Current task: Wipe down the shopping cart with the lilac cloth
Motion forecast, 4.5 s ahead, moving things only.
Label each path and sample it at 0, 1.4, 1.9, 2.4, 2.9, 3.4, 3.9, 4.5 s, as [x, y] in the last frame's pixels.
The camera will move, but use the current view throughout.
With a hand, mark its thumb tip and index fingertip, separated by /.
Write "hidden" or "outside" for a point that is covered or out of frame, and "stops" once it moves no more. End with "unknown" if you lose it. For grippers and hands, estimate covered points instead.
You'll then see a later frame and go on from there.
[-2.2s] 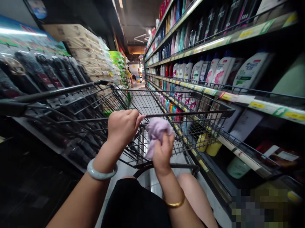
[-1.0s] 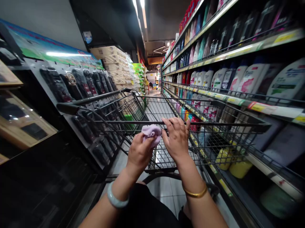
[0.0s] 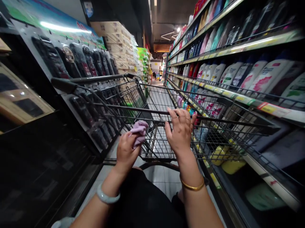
lilac cloth: [140, 131] [167, 139] [170, 152] [170, 157] [170, 156] [170, 151] [159, 140] [148, 145]
left hand: [138, 138]/[139, 133] [166, 146]/[171, 142] [164, 157]/[169, 152] [164, 159]/[169, 155] [164, 157]/[169, 152] [167, 157]/[172, 152] [155, 148]/[160, 141] [143, 150]/[146, 146]
right hand: [169, 122]/[167, 110] [176, 123]/[169, 109] [181, 125]/[172, 115] [184, 127]/[178, 121] [178, 130]/[177, 121] stops

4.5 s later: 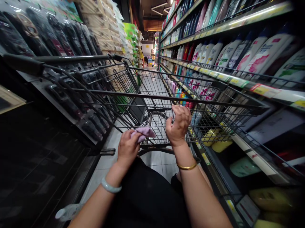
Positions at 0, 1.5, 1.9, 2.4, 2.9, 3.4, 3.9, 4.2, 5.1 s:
lilac cloth: [143, 134] [101, 110] [117, 120] [140, 138] [146, 142] [148, 131] [144, 123] [146, 126] [169, 137]
left hand: [138, 139]/[141, 134] [103, 116]/[94, 111] [113, 125]/[112, 120] [136, 141]/[138, 135] [143, 143]/[148, 137] [145, 131]/[146, 126] [140, 128]/[136, 124] [138, 95]/[127, 86] [140, 97]/[122, 98]
right hand: [173, 118]/[172, 106] [171, 118]/[171, 108] [172, 118]/[172, 107] [172, 118]/[171, 107] [172, 118]/[172, 107] [168, 122]/[169, 110] [141, 134]/[135, 128] [141, 138]/[133, 134] unknown

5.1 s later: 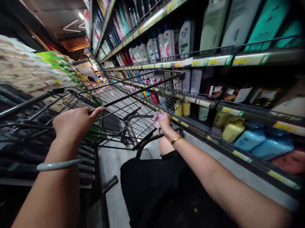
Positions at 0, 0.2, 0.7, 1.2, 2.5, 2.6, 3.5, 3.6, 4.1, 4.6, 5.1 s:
lilac cloth: [148, 126] [153, 125] [122, 99] [125, 99] [98, 108] [96, 113] [82, 115] [90, 111] [86, 120] [72, 103] [98, 106]
black wire shopping cart: [122, 114] [122, 114] [117, 116] [114, 119] [94, 133] [94, 131] [94, 129] [96, 129] [95, 127] [93, 122] [88, 123]
left hand: [105, 110]/[90, 121] [104, 110]/[90, 121] [102, 110]/[90, 122] [99, 113]/[88, 126] [92, 119]/[81, 131] [94, 117]/[82, 128] [13, 139]/outside outside [45, 117]/[10, 146] [41, 105]/[49, 120] [56, 103]/[56, 120]

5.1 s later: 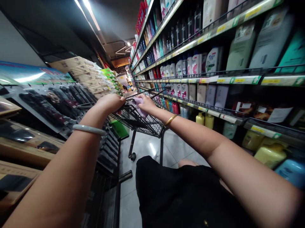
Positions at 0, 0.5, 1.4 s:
lilac cloth: [140, 105] [140, 110] [134, 109]
left hand: [124, 100]/[120, 110] [126, 99]/[120, 111] [129, 102]/[119, 111]
right hand: [139, 105]/[136, 99] [140, 109]/[139, 102] [138, 113]/[134, 106]

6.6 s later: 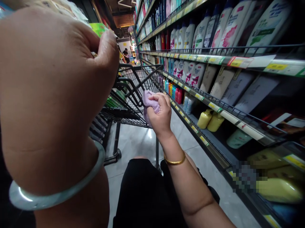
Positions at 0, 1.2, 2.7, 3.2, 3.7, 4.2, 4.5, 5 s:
lilac cloth: [150, 104] [154, 113] [154, 109] [155, 117] [155, 117] [154, 117] [154, 117] [162, 107]
black wire shopping cart: hidden [122, 99] [122, 98] [120, 99] [118, 99] [122, 97] [127, 97] [134, 97]
right hand: [152, 108]/[150, 102] [155, 110]/[154, 106] [155, 108]/[156, 104] [156, 111]/[157, 109] unknown

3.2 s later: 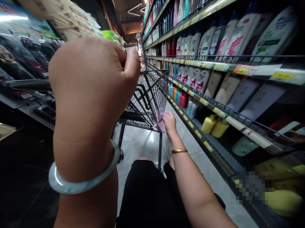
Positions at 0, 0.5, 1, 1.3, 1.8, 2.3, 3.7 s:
lilac cloth: [161, 120] [161, 120] [160, 120] [160, 120] [169, 110] hidden [179, 106]
black wire shopping cart: [136, 101] [136, 101] [138, 100] [142, 100] [148, 100] [151, 97] [163, 98]
left hand: [145, 50]/[137, 72] [136, 48]/[129, 82] [140, 45]/[132, 77] [150, 45]/[137, 67] [203, 39]/[169, 59] [162, 66]/[140, 81] [157, 54]/[134, 63]

